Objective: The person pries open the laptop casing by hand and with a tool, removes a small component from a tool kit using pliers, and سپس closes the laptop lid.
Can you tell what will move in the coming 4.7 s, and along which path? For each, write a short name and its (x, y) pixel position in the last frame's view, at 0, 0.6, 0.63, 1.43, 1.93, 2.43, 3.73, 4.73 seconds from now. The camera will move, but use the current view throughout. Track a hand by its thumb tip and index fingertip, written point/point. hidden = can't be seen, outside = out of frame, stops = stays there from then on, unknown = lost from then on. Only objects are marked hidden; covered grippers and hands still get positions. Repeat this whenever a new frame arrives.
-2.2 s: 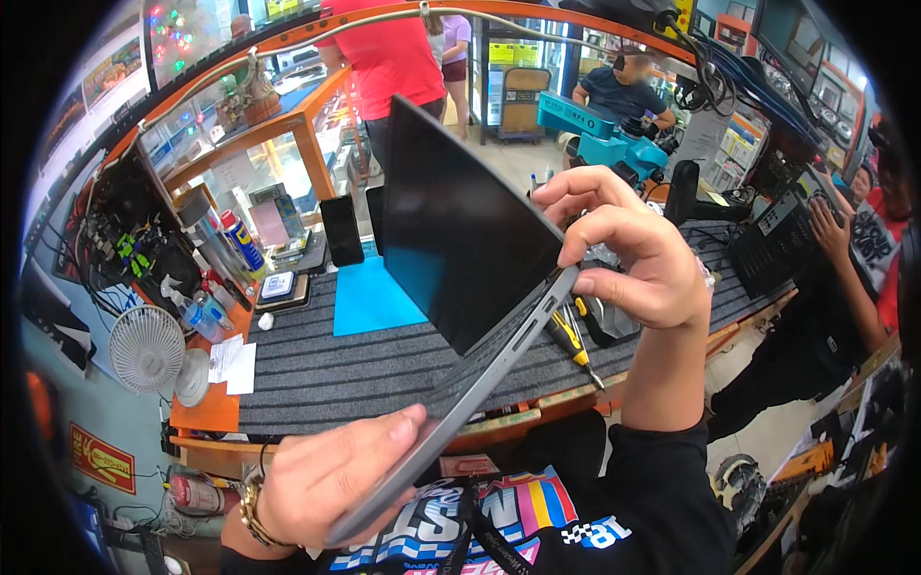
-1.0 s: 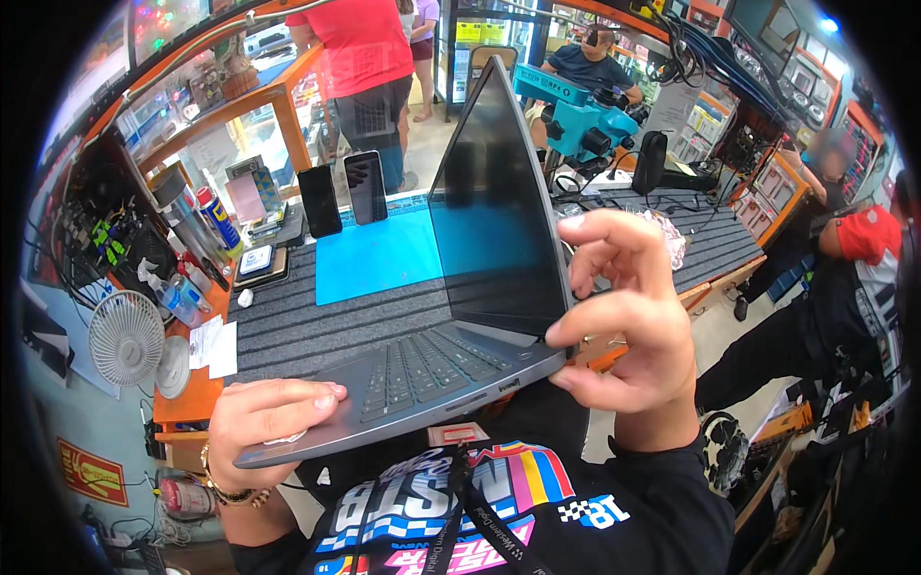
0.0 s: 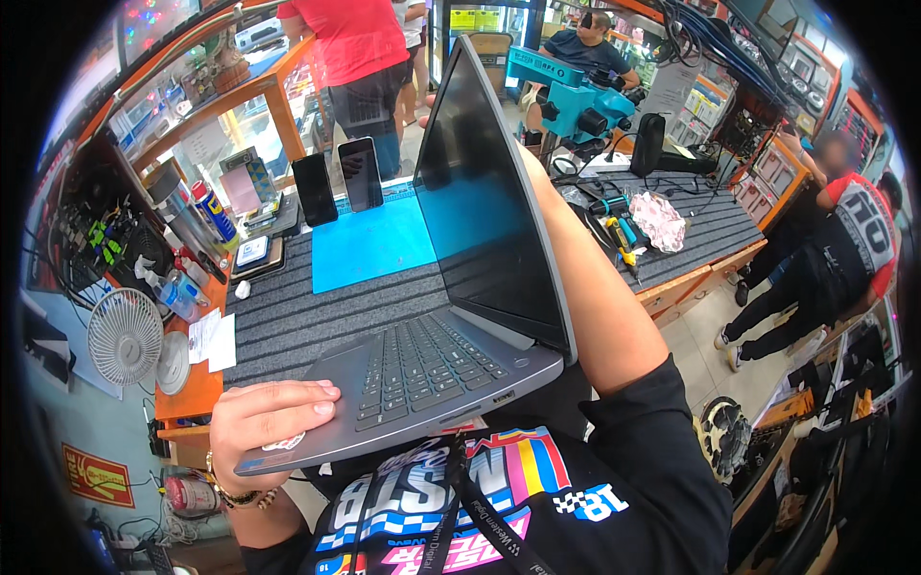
gray laptop: (463, 313) (434, 323) (434, 322) (399, 360) (401, 344) (437, 313) (465, 302) (421, 327)
right hand: (472, 114)/(431, 104) (359, 160)/(325, 150) (349, 167)/(315, 156) (254, 283)/(264, 297) (267, 228)/(273, 258) (362, 113)/(327, 158) (525, 95)/(462, 114) (335, 164)/(309, 179)

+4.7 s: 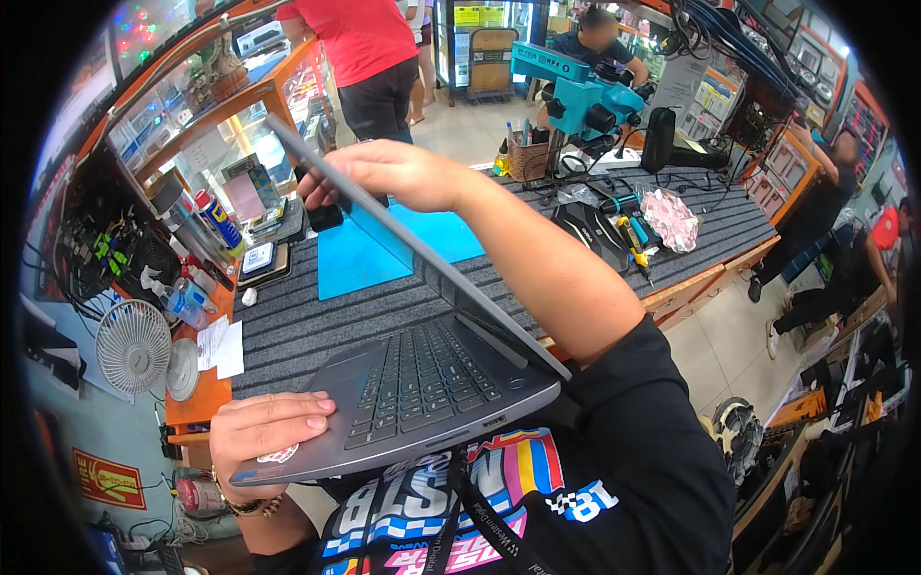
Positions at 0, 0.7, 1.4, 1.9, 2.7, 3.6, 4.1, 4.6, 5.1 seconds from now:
gray laptop: (424, 338) (394, 374) (389, 391) (388, 384) (396, 359) (449, 314) (459, 311) (439, 274) (367, 254)
right hand: (331, 173)/(307, 189) (255, 307)/(261, 308) (259, 376)/(270, 368) (253, 351)/(269, 347) (264, 242)/(272, 269) (430, 94)/(390, 133) (491, 86)/(444, 121) (518, 134)/(480, 126) (474, 247)/(470, 206)

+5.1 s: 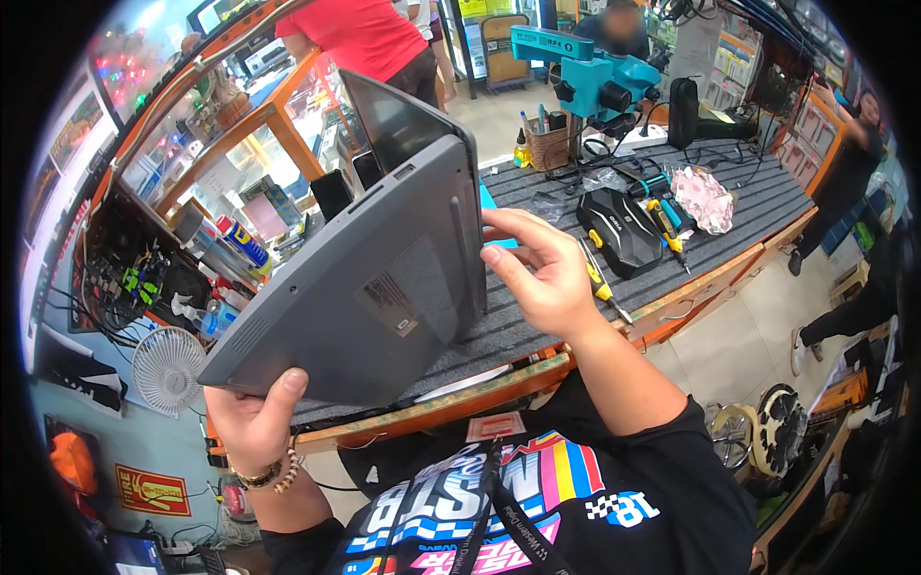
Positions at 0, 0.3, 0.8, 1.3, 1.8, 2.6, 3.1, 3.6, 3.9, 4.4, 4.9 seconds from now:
gray laptop: (371, 273) (366, 268) (361, 261) (361, 260) (357, 256) (350, 261) (348, 260) (336, 264) (336, 265) (338, 278) (333, 278)
left hand: (294, 377)/(260, 330) (282, 362)/(251, 317) (199, 343)/(224, 299) (252, 215)/(313, 201) (292, 195)/(358, 189) (288, 196)/(358, 190) (248, 210)/(353, 182) (215, 195)/(388, 161) (237, 189)/(377, 160) (242, 177)/(398, 163) (247, 171)/(402, 160)
right hand: (485, 254)/(477, 210) (470, 244)/(464, 210) (465, 242)/(460, 218) (463, 228)/(462, 208) (462, 227)/(462, 212) (452, 197)/(455, 179) (457, 196)/(457, 183) (454, 186)/(455, 175) stops

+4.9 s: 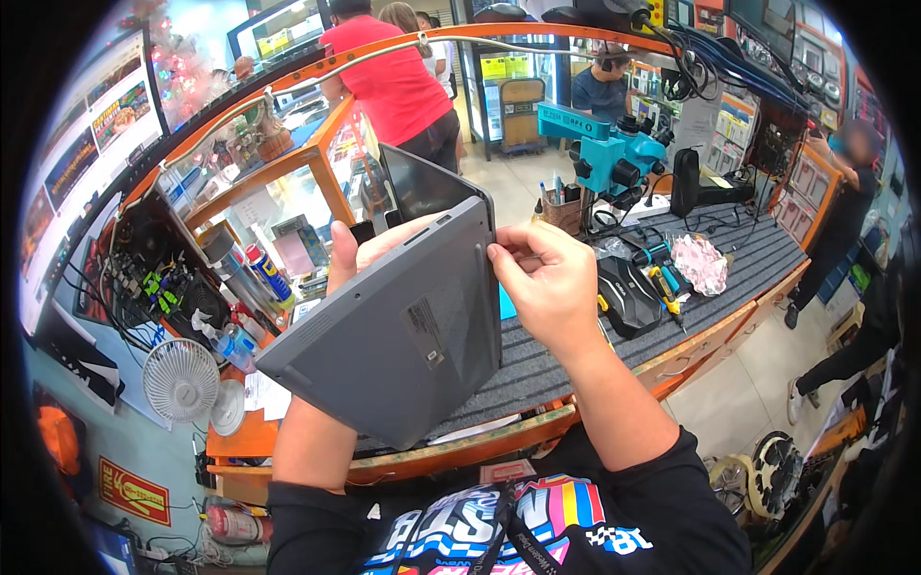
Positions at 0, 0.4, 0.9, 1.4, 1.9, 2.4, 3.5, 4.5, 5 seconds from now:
yellow and black screwdriver handle: (665, 295) (665, 295) (665, 295) (665, 295) (665, 295) (665, 295) (665, 295) (673, 284) (566, 425)
left hand: (327, 211)/(450, 223) (329, 212)/(452, 223) (344, 213)/(452, 223) (229, 277)/(237, 283) (212, 307)/(245, 271) (337, 419)/(342, 422) (394, 461)/(385, 456) (395, 466)/(381, 456) (549, 469)/(550, 418)
right hand: (494, 249)/(495, 240) (495, 252)/(498, 242) (512, 253)/(511, 236) (512, 365)/(516, 345) (514, 366)/(512, 349) (513, 364)/(513, 350) (673, 343)/(677, 330) (688, 309)/(676, 316) (589, 434)/(587, 418)

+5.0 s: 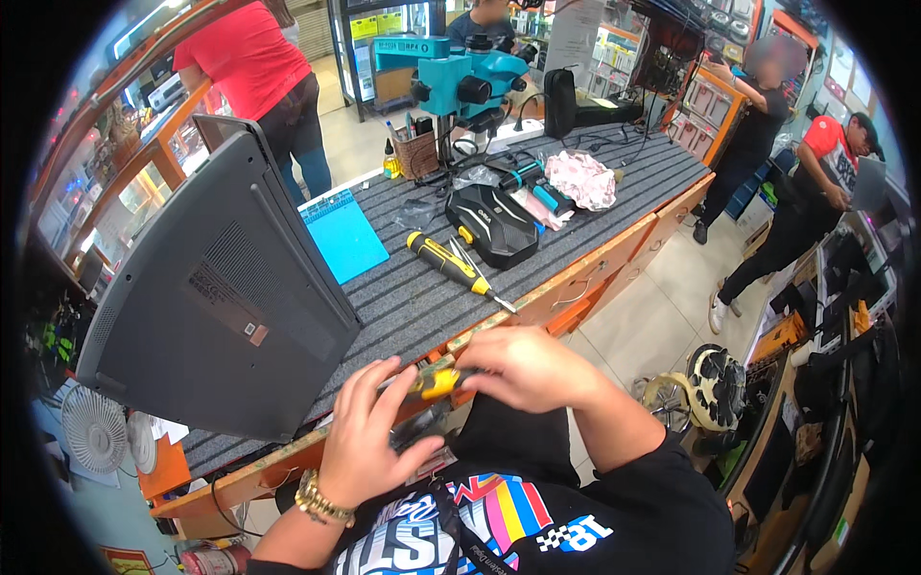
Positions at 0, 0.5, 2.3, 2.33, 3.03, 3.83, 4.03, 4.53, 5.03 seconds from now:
yellow and black screwdriver handle: (436, 382) (403, 371) (400, 380) (400, 381) (380, 379) (369, 392) (399, 378) (397, 370) (408, 391)
pink and white cloth: (581, 180) (574, 178) (634, 201) stops
screwdriver bit case with clear lid: hidden hidden (568, 179) (571, 180) (563, 160) (431, 337) (431, 321) (427, 318) (425, 313)
left hand: (435, 436)/(415, 378) (412, 383)/(396, 367) (411, 390)/(397, 373) (410, 390)/(396, 373) (394, 384)/(382, 368) (391, 400)/(373, 381) (411, 390)/(394, 362) (408, 384)/(392, 346) (426, 403)/(415, 378)
right hand: (470, 387)/(464, 369) (596, 179)/(610, 190) (577, 217)/(590, 167) (576, 217)/(589, 168) (575, 197)/(591, 171) (496, 358)/(482, 310) (479, 363)/(465, 321) (469, 359)/(445, 314) (468, 352)/(447, 308)

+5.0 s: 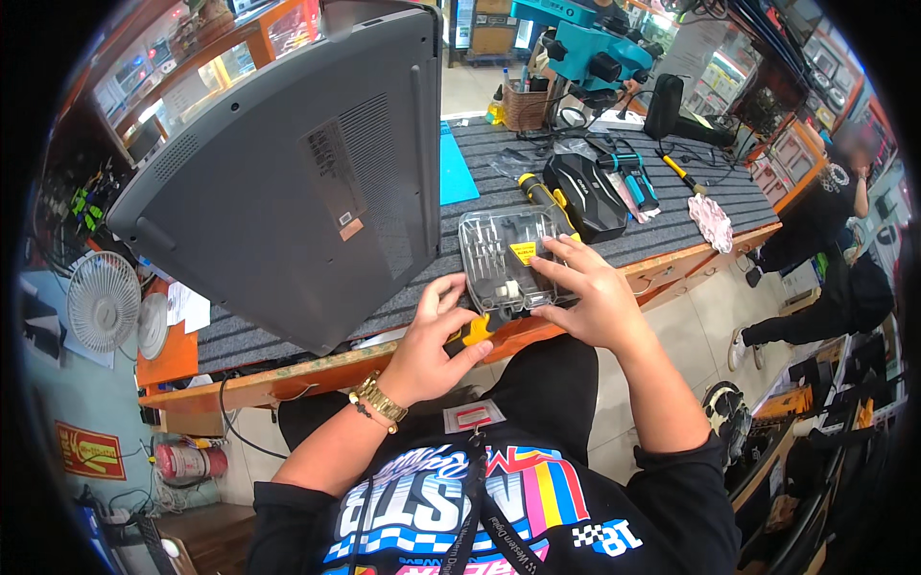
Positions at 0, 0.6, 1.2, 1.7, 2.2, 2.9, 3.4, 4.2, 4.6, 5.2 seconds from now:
yellow and black screwdriver handle: (473, 332) (471, 342) (470, 307) (485, 247) (532, 260) (535, 294) (545, 305) (540, 324) (545, 316) (499, 272)
screwdriver bit case with clear lid: (515, 260) (521, 263) (540, 264) (547, 262) (532, 250) stops
left hand: (487, 349)/(482, 321) (473, 356)/(481, 322) (470, 328)/(473, 296) (493, 265)/(487, 236) (514, 296)/(515, 257) (509, 256)/(509, 250) (493, 241)/(504, 247) (509, 258)/(504, 262) (514, 263)/(505, 255) (513, 299)/(508, 270)
right hand: (541, 311)/(536, 262) (523, 312)/(523, 264) (545, 181)/(567, 159) (541, 225)/(570, 204) (521, 260)/(530, 268) (525, 298)/(520, 292) (535, 305)/(524, 303) (538, 303)/(520, 309) (547, 294)/(540, 283) (599, 259)/(605, 242)

